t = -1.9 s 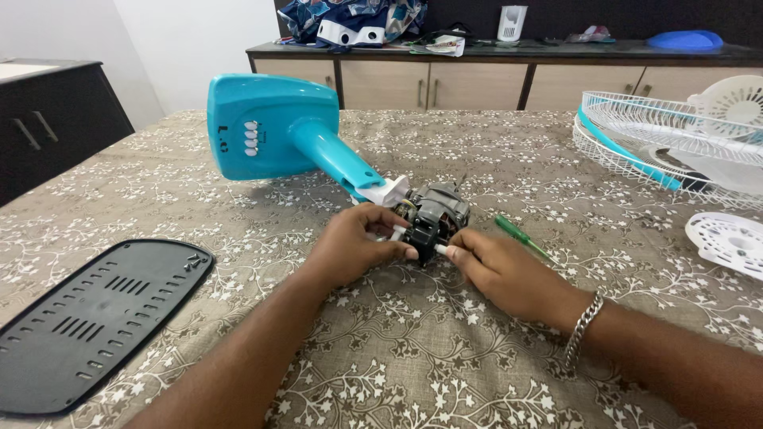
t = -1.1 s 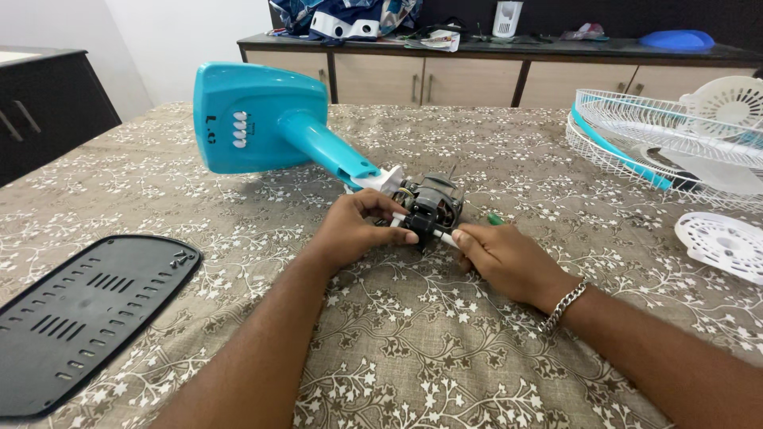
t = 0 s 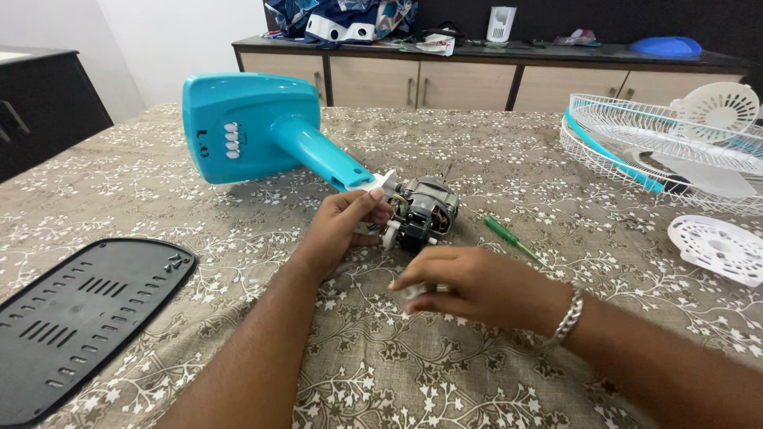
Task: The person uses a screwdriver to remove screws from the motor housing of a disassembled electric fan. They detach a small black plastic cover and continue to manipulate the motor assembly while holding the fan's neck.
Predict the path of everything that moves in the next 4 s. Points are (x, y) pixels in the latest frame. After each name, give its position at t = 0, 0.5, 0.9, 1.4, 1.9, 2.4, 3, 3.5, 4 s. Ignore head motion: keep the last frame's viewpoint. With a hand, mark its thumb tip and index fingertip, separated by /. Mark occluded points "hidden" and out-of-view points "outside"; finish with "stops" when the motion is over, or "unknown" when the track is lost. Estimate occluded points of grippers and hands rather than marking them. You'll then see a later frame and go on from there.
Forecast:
small white plastic knob: (412, 291) (627, 209) (639, 221) stops
green screwdriver: (509, 237) (509, 237) (509, 237) (509, 237) (509, 237) (509, 230) (493, 204) (465, 235) (455, 241)
left hand: (374, 192)/(387, 210) (375, 194)/(385, 211) (374, 195)/(383, 212) (373, 195)/(383, 211) (368, 187)/(360, 206) (326, 175)/(311, 186) (395, 223)/(389, 222) (392, 229)/(390, 227) (375, 212)/(372, 216)
right hand: (409, 309)/(397, 295) (608, 202)/(631, 200) (641, 212)/(660, 209) (648, 220)/(644, 215) (631, 212)/(633, 205) (503, 236)/(507, 229) (484, 221)/(477, 234) (430, 249)/(430, 253) (430, 244)/(433, 262)

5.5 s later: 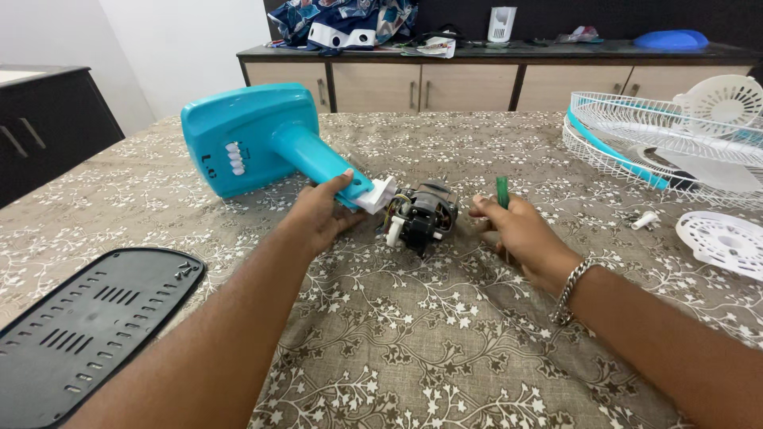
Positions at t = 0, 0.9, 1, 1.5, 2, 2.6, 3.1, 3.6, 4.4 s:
turquoise fan stand: (279, 141) (318, 117) (314, 128) (309, 130) (306, 133) (316, 122) (338, 124) (329, 123) (329, 123)
grey fan motor with black gearbox: (427, 214) (429, 214) (430, 216) (431, 215) (428, 216) (422, 208) (417, 211) (410, 211) (409, 210)
green screwdriver: (503, 198) (498, 184) (500, 185) (535, 179) (470, 195) (468, 232) (450, 258) (443, 248) (431, 249)
left hand: (351, 171)/(342, 175) (359, 158)/(354, 158) (358, 163)/(349, 163) (351, 177)/(356, 201) (386, 190)/(385, 205) (418, 239)/(399, 195) (388, 198)/(376, 215) (391, 197)/(397, 224) (387, 197)/(392, 222)
right hand: (481, 201)/(474, 219) (467, 188)/(478, 192) (471, 185)/(471, 193) (522, 169)/(515, 178) (472, 211)/(468, 195) (473, 220)/(459, 235) (447, 234)/(433, 255) (437, 229)/(412, 249) (430, 234)/(400, 250)

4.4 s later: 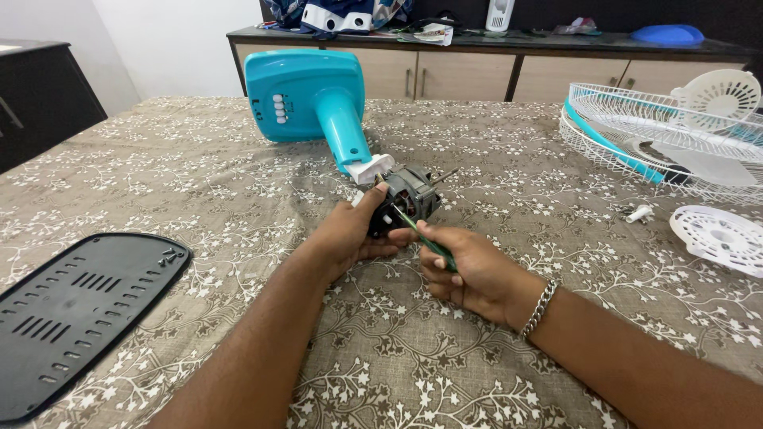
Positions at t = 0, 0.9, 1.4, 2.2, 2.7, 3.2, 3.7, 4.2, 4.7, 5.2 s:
green screwdriver: (428, 240) (425, 233) (413, 220) (409, 203) (429, 248) (417, 220) (433, 240) (435, 243) (438, 245) (434, 232)
left hand: (380, 185)/(385, 211) (382, 186)/(391, 215) (380, 185)/(389, 215) (379, 185)/(371, 207) (380, 183)/(373, 206) (379, 184)/(372, 208) (369, 185)/(391, 223) (392, 225)/(397, 201) (399, 222)/(400, 208) (390, 217)/(392, 205)
right hand: (425, 224)/(393, 240) (426, 218)/(417, 237) (418, 226)/(414, 240) (415, 213)/(410, 231) (418, 224)/(404, 235) (420, 215)/(404, 227) (411, 218)/(412, 230) (404, 225)/(419, 222) (407, 221)/(431, 219) (440, 216)/(417, 240)

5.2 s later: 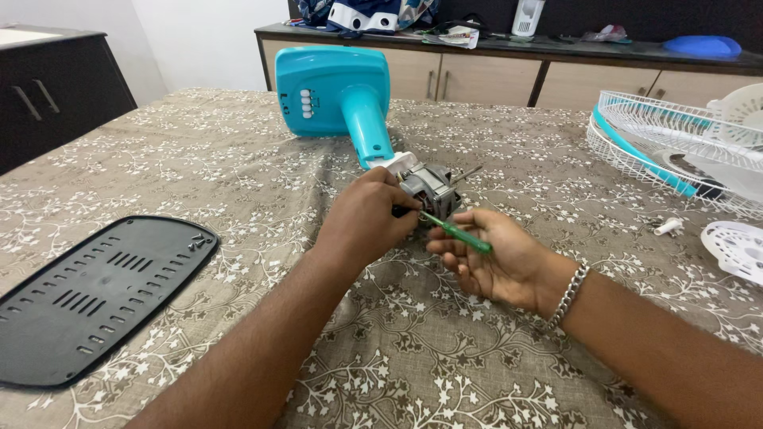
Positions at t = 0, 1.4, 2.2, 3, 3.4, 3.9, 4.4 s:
turquoise fan stand: (347, 101) (347, 101) (347, 97) (327, 104) (322, 107) (349, 106) (343, 103)
green screwdriver: (457, 232) (456, 244) (486, 161) (494, 143) (457, 210) (450, 244) (460, 239)
left hand: (413, 216)/(415, 204) (401, 206)/(390, 190) (391, 127)/(387, 148) (396, 166)/(358, 159) (415, 214)/(400, 174) (407, 231)/(403, 187) (413, 221)/(403, 186)
right hand: (462, 216)/(439, 240) (462, 232)/(445, 237) (458, 173)/(465, 178) (492, 158)/(480, 171) (455, 200)/(437, 204) (449, 229)/(426, 231) (458, 218)/(429, 224)

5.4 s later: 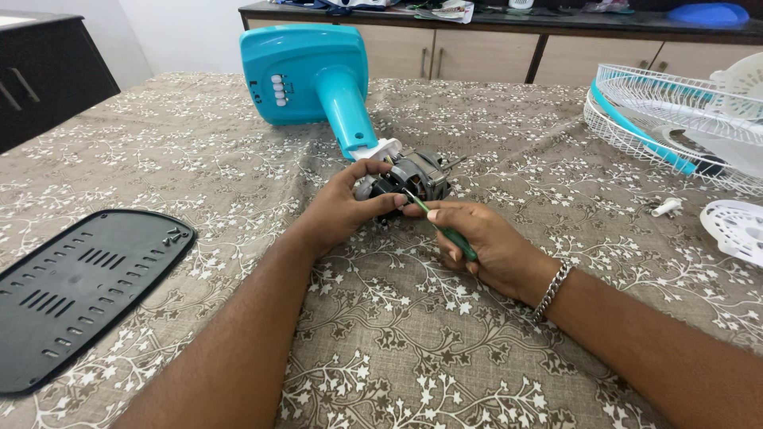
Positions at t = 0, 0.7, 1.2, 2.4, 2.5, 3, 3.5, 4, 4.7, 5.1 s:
green screwdriver: (445, 229) (446, 227) (450, 221) (444, 235) (445, 234) (444, 231) (441, 225) (447, 211) (441, 231) (442, 227)
left hand: (401, 202)/(392, 172) (401, 202)/(390, 171) (396, 197)/(387, 163) (410, 209)/(411, 191) (409, 206)/(411, 188) (408, 206)/(408, 184) (410, 205)/(409, 183) (397, 193)/(397, 170) (393, 195)/(392, 181) (392, 196)/(392, 180)
right hand: (435, 214)/(408, 215) (436, 213)/(409, 217) (442, 206)/(432, 213) (419, 220)/(432, 211) (422, 217)/(429, 211) (437, 211)/(420, 223) (437, 210)/(418, 222) (445, 193)/(425, 210) (435, 212)/(411, 227) (437, 212)/(409, 225)

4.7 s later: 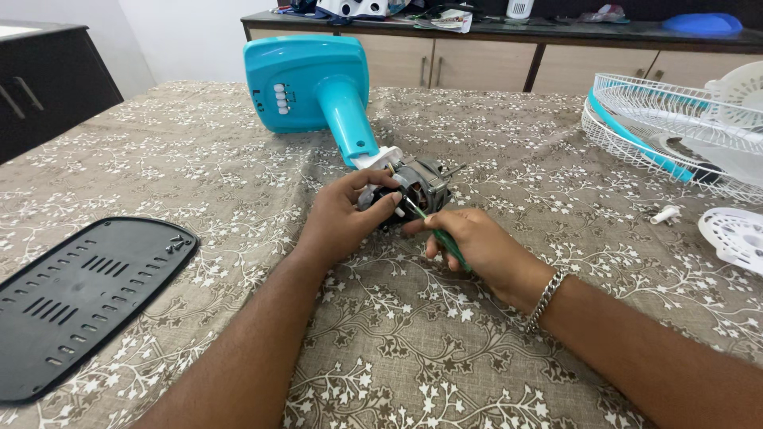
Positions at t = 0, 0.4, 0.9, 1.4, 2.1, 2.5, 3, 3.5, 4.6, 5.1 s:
green screwdriver: (441, 236) (442, 232) (442, 239) (424, 210) (434, 220) (439, 241) (446, 232) (413, 204) (424, 258) (432, 258)
right hand: (435, 218)/(411, 232) (437, 217)/(409, 230) (427, 219)/(413, 228) (431, 213)/(417, 223) (435, 208)/(417, 220) (422, 222)/(426, 213) (433, 213)/(425, 207) (421, 211)/(420, 212) (424, 244)/(405, 257) (426, 238)/(417, 258)

